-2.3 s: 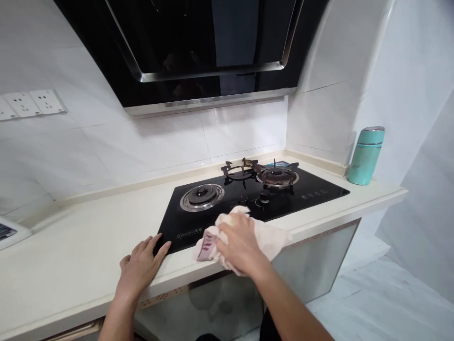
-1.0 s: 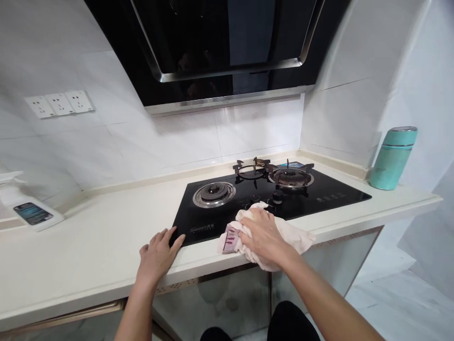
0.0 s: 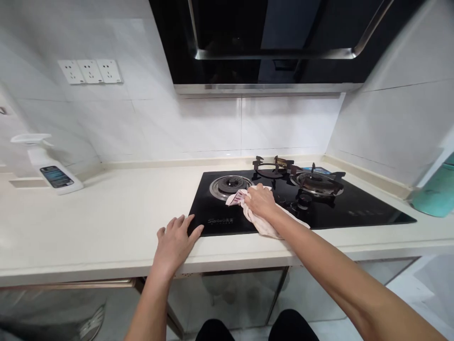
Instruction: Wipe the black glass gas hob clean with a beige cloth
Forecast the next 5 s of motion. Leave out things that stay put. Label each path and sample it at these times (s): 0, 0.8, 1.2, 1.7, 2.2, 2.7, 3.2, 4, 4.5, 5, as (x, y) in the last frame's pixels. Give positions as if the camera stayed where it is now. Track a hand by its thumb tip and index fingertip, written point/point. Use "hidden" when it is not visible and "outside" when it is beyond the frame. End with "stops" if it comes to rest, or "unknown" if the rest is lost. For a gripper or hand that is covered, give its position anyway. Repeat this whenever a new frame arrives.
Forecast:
beige cloth: (261, 214) (253, 209) (226, 232) (230, 236) (234, 237) (236, 240) (240, 249) (255, 241) (228, 240) (264, 227)
right hand: (247, 196)/(249, 196) (236, 200)/(239, 196) (194, 227)/(198, 219) (208, 237)/(210, 209) (222, 237)/(224, 214) (234, 240)/(229, 221) (249, 245)/(246, 225) (235, 234)/(239, 211) (205, 232)/(204, 220) (242, 212)/(245, 205)

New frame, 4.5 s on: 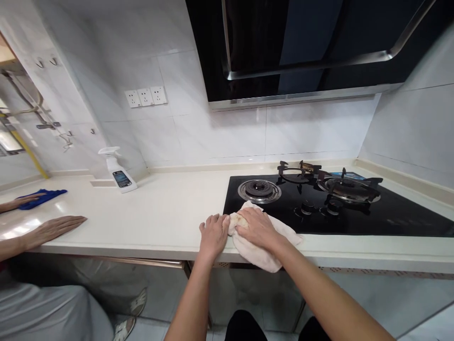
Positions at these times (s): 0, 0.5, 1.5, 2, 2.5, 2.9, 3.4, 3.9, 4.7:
beige cloth: (260, 236) (293, 227) (333, 248) (301, 247) (276, 245) (338, 249) (325, 249) (288, 247) (264, 229)
right hand: (239, 228)/(237, 217) (271, 212)/(273, 206) (317, 233)/(315, 224) (283, 230)/(284, 220) (260, 238)/(256, 226) (322, 232)/(322, 222) (304, 232)/(306, 223) (272, 240)/(270, 228) (244, 215)/(246, 210)

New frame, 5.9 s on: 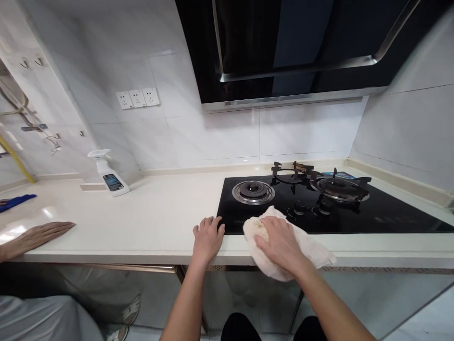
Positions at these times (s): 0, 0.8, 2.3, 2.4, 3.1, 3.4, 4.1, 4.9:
beige cloth: (279, 243) (336, 248) (331, 247) (312, 245) (354, 244) (358, 246) (330, 249) (295, 246)
right hand: (259, 235)/(260, 222) (316, 228)/(318, 220) (312, 229)/(316, 221) (294, 231)/(297, 222) (337, 226)/(341, 219) (337, 227)/(344, 222) (317, 233)/(319, 225) (280, 232)/(277, 224)

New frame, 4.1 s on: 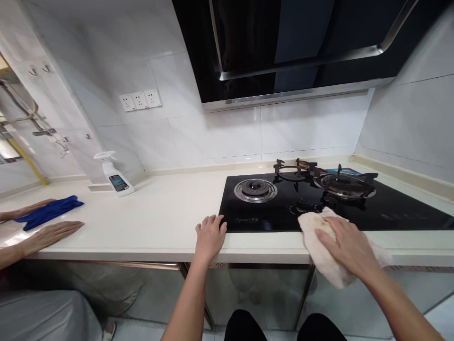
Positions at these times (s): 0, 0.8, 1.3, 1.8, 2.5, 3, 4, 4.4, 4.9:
beige cloth: (333, 246) (297, 243) (391, 243) (341, 243) (274, 244) (257, 251) (265, 233) (274, 234) (241, 233)
left hand: (223, 224)/(223, 217) (223, 223)/(223, 217) (223, 223)/(223, 217) (223, 223)/(223, 217) (223, 223)/(223, 217) (224, 224)/(224, 217) (232, 220)/(230, 212) (292, 222)/(282, 209) (252, 222)/(244, 208)
right hand: (320, 230)/(322, 222) (282, 229)/(279, 221) (369, 221)/(376, 217) (321, 227)/(324, 218) (257, 236)/(256, 224) (244, 245)/(241, 236) (299, 222)/(294, 218) (299, 225)/(292, 220) (298, 227)/(291, 220)

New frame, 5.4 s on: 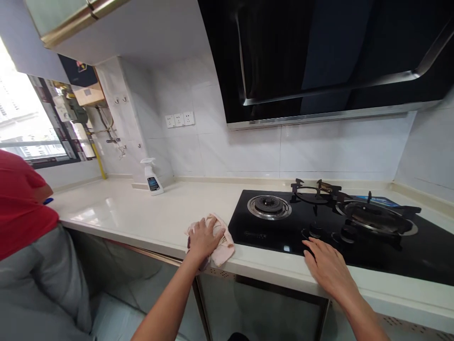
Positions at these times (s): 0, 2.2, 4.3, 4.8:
beige cloth: (212, 242) (195, 228) (191, 243) (233, 209)
left hand: (222, 231)/(216, 220) (206, 222)/(197, 211) (200, 235)/(195, 224) (236, 200)/(232, 193)

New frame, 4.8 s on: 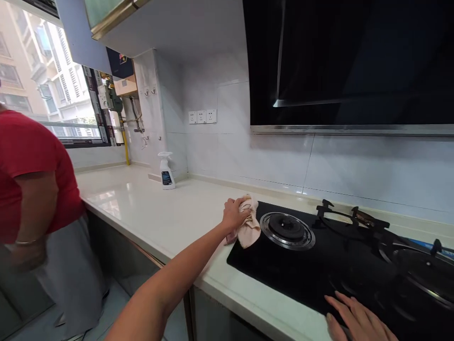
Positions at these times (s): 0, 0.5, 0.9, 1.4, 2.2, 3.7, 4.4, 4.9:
beige cloth: (243, 222) (253, 216) (247, 238) (308, 260) (316, 250) (213, 271) (238, 291) (283, 322)
left hand: (248, 213)/(245, 203) (269, 215)/(263, 208) (267, 241)/(262, 229) (337, 267)/(332, 251) (344, 258)/(336, 245) (228, 262)/(224, 250) (264, 294)/(256, 273) outside/(304, 312)

